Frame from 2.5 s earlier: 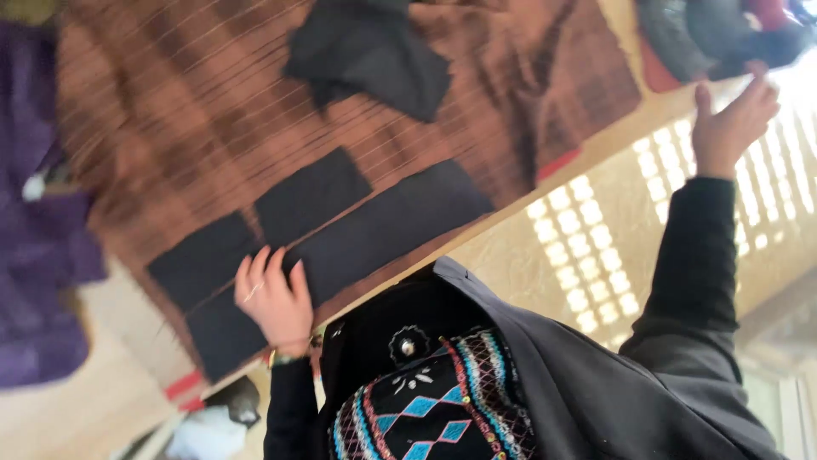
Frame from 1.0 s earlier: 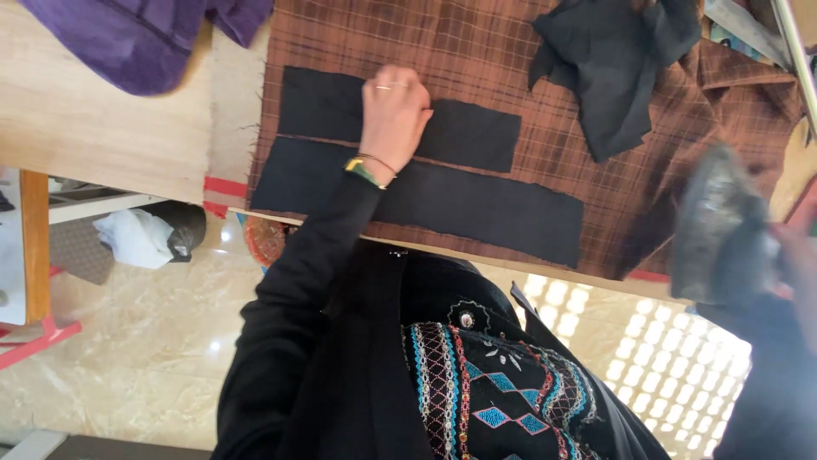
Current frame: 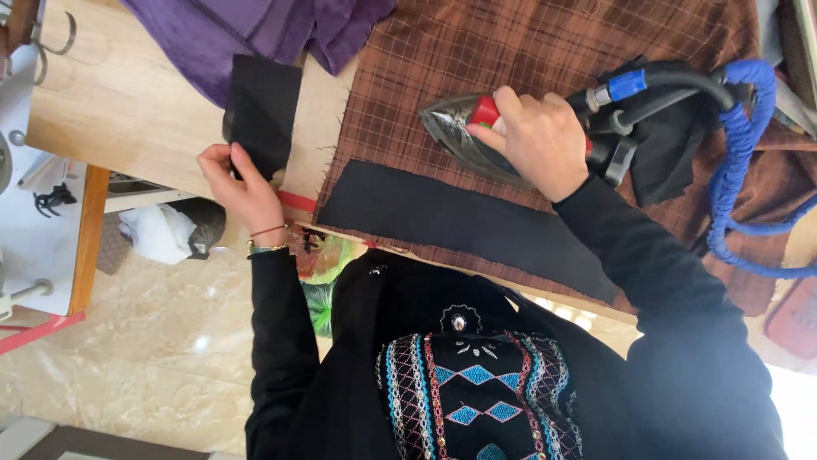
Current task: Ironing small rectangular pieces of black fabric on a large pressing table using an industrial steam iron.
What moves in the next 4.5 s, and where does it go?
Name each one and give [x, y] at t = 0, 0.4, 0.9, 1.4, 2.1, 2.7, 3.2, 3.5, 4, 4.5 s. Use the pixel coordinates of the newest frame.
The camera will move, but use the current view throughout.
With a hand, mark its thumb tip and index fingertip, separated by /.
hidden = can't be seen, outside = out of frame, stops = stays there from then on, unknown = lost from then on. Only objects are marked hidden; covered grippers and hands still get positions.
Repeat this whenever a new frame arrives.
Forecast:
steam iron with red handle and blue hose: [517, 138] [517, 135] [524, 147] [496, 155] [444, 103] [440, 106] [440, 106] [440, 106] [444, 105] [449, 118]
small black fabric rectangle: [262, 109] [268, 107] [267, 108] [267, 105] [265, 100] [168, 80] [196, 86] [224, 91] stops
small black fabric rectangle: [266, 128] [273, 126] [271, 129] [271, 127] [268, 127] [184, 105] [216, 126] [262, 110] [280, 116] [276, 121]
crumpled bunch of black fabric: [664, 143] [664, 143] [664, 143] [664, 143] [664, 143] [656, 97] hidden hidden hidden hidden
left hand: [234, 146]/[230, 150] [250, 120]/[249, 128] [243, 130]/[242, 138] [245, 123]/[241, 133] [236, 124]/[238, 130] [123, 88]/[129, 94] [181, 114]/[181, 119] [272, 122]/[262, 115] [293, 141]/[284, 149] [385, 163]/[377, 152]
right hand: [470, 133]/[504, 111] [465, 129]/[501, 100] [483, 146]/[505, 111] [451, 158]/[475, 120] [457, 123]/[468, 72] [623, 157]/[626, 135] [774, 142]/[776, 114] [658, 43]/[663, 2] [386, 79]/[423, 58] [395, 88]/[433, 65]

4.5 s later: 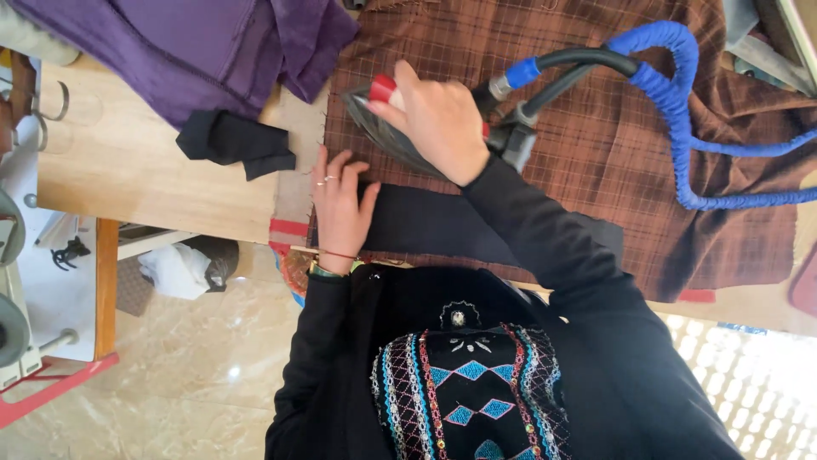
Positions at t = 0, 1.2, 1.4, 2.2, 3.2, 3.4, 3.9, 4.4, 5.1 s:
steam iron with red handle and blue hose: [431, 128] [418, 103] [438, 134] [568, 140] [639, 180] [643, 163] [646, 188] [652, 170] [654, 176]
small black fabric rectangle: [214, 135] [214, 135] [214, 135] [214, 135] [214, 135] [214, 135] [214, 135] [214, 135] [236, 128]
left hand: [374, 180]/[364, 171] [403, 200]/[400, 187] [406, 198]/[402, 183] [432, 214]/[433, 202] [463, 239]/[466, 225] [474, 241]/[479, 227] [481, 243]/[486, 230] [412, 200]/[412, 193] [253, 125]/[254, 126]
right hand: [371, 108]/[404, 81] [353, 87]/[389, 60] [379, 125]/[409, 96] [519, 118]/[569, 113] [603, 172]/[648, 158] [610, 146]/[660, 138] [601, 188]/[654, 163] [613, 154]/[661, 138] [593, 182]/[603, 146]

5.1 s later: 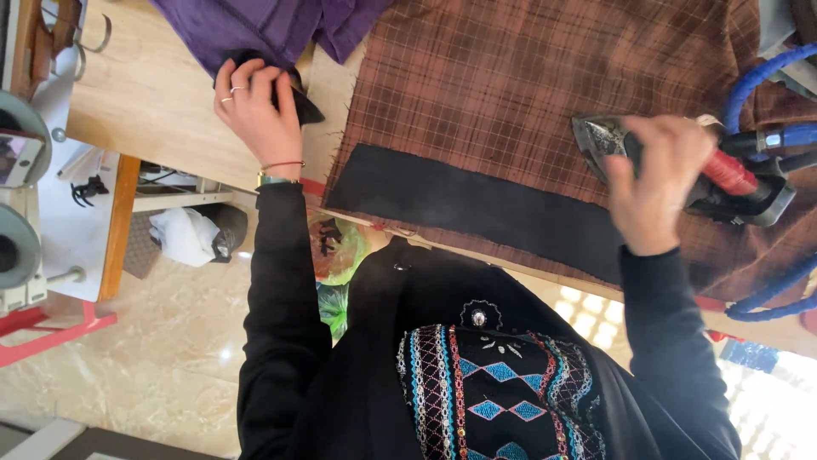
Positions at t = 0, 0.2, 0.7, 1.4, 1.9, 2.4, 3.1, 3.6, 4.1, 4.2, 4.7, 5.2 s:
small black fabric rectangle: [262, 77] [316, 65] [434, 115] [418, 100] [418, 95] [420, 116] [429, 117] [440, 120] [423, 123] [424, 123] [411, 110] [409, 112]
left hand: [280, 72]/[280, 73] [296, 61]/[307, 65] [403, 93]/[424, 92] [432, 149]/[440, 127] [369, 101]/[356, 95] [371, 122]/[358, 127] [340, 120]/[320, 120] [387, 129]/[361, 122] [375, 127]/[359, 132] [375, 127]/[359, 132] [361, 117]/[352, 123] [359, 123]/[347, 125]
right hand: [612, 154]/[626, 121] [529, 153]/[534, 116] [451, 82]/[445, 90] [461, 87]/[446, 79] [464, 112]/[467, 77] [474, 130]/[476, 96] [487, 121]/[496, 95] [498, 133]/[493, 120] [479, 137]/[484, 121] [474, 128]/[483, 110] [468, 96]/[470, 93] [446, 144]/[452, 141]

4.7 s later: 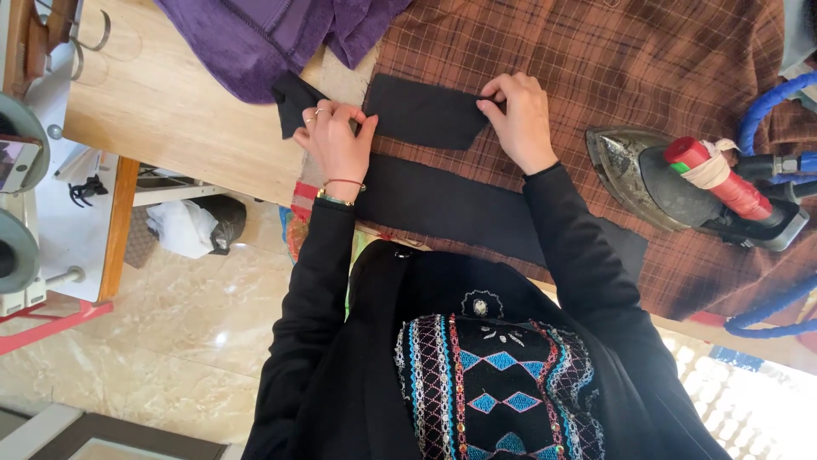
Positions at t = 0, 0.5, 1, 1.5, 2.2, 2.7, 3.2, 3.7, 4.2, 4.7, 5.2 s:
steam iron with red handle and blue hose: [686, 183] [686, 183] [686, 183] [686, 183] [703, 187] [753, 207] stops
small black fabric rectangle: [297, 102] [297, 102] [297, 102] [305, 95] [351, 111] [595, 139] [566, 144] [583, 152] [598, 158] [611, 147] [598, 126]
left hand: [371, 118]/[362, 124] [369, 124]/[356, 126] [371, 129]/[358, 131] [340, 113]/[317, 109] [330, 104]/[328, 104] [523, 124]/[535, 126] [524, 143]/[511, 106] [527, 158]/[543, 134] [596, 164]/[579, 159] [572, 154]/[583, 148] [533, 115]/[553, 114]
right hand: [483, 100]/[486, 98] [459, 150]/[466, 147] [463, 158]/[474, 161] [519, 162]/[522, 157] [715, 164]/[721, 169] [665, 173]/[714, 132] [587, 152]/[600, 127] [596, 180]/[617, 160] [564, 176]/[599, 136] [659, 140]/[643, 124] [636, 136]/[639, 134]

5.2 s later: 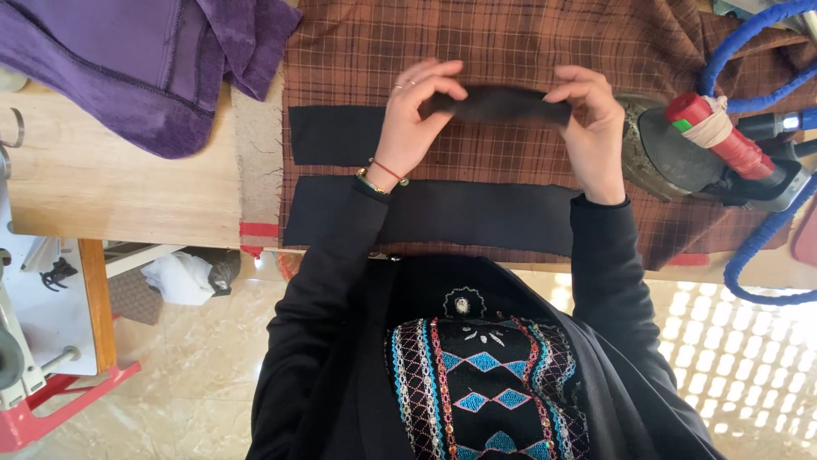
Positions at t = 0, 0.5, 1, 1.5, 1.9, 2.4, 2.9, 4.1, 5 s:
steam iron with red handle and blue hose: [686, 148] [686, 148] [686, 148] [686, 148] [686, 148] [686, 148] [687, 144] [605, 150] [520, 131]
small black fabric rectangle: [503, 105] [469, 131] [469, 129] [474, 137] [464, 140] stops
left hand: [444, 106]/[460, 102] [403, 146]/[419, 146] [430, 174]/[429, 155] [435, 179]/[429, 165] [446, 187]/[437, 156] [453, 198]/[453, 152] [452, 222]/[445, 174] [452, 231]/[454, 215] [444, 199]/[445, 168]
right hand: [549, 103]/[548, 101] [527, 147]/[511, 130] [518, 154]/[525, 156] [520, 165]/[529, 168] [543, 145]/[553, 125] [500, 162]/[530, 116] [677, 136]/[722, 105] [585, 126]/[625, 120] [493, 132]/[516, 102]

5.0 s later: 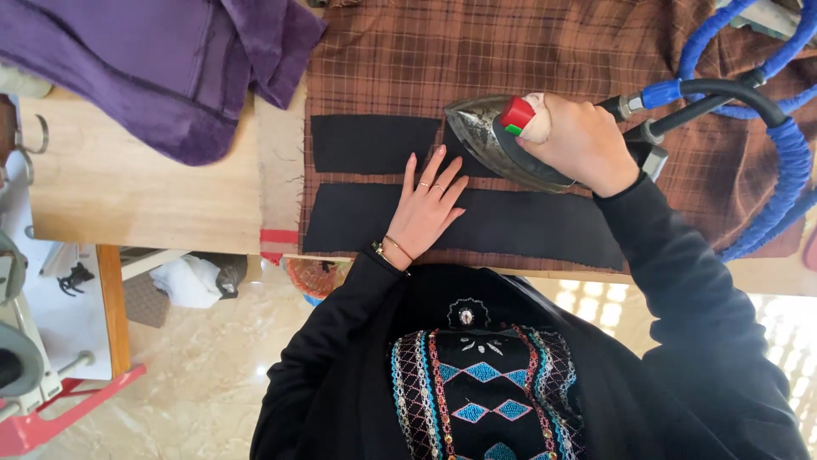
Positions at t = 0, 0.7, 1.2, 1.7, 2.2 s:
steam iron with red handle and blue hose: [543, 143] [543, 142] [558, 122] [474, 141] [479, 130]
left hand: [464, 208]/[466, 178] [460, 204]/[464, 179] [444, 208]/[445, 186] [424, 208]/[419, 185] [421, 211]/[413, 189]
right hand: [516, 143]/[539, 115] [529, 119]/[549, 111] [531, 110]/[561, 82] [452, 131]/[464, 99] [452, 107]/[473, 97]

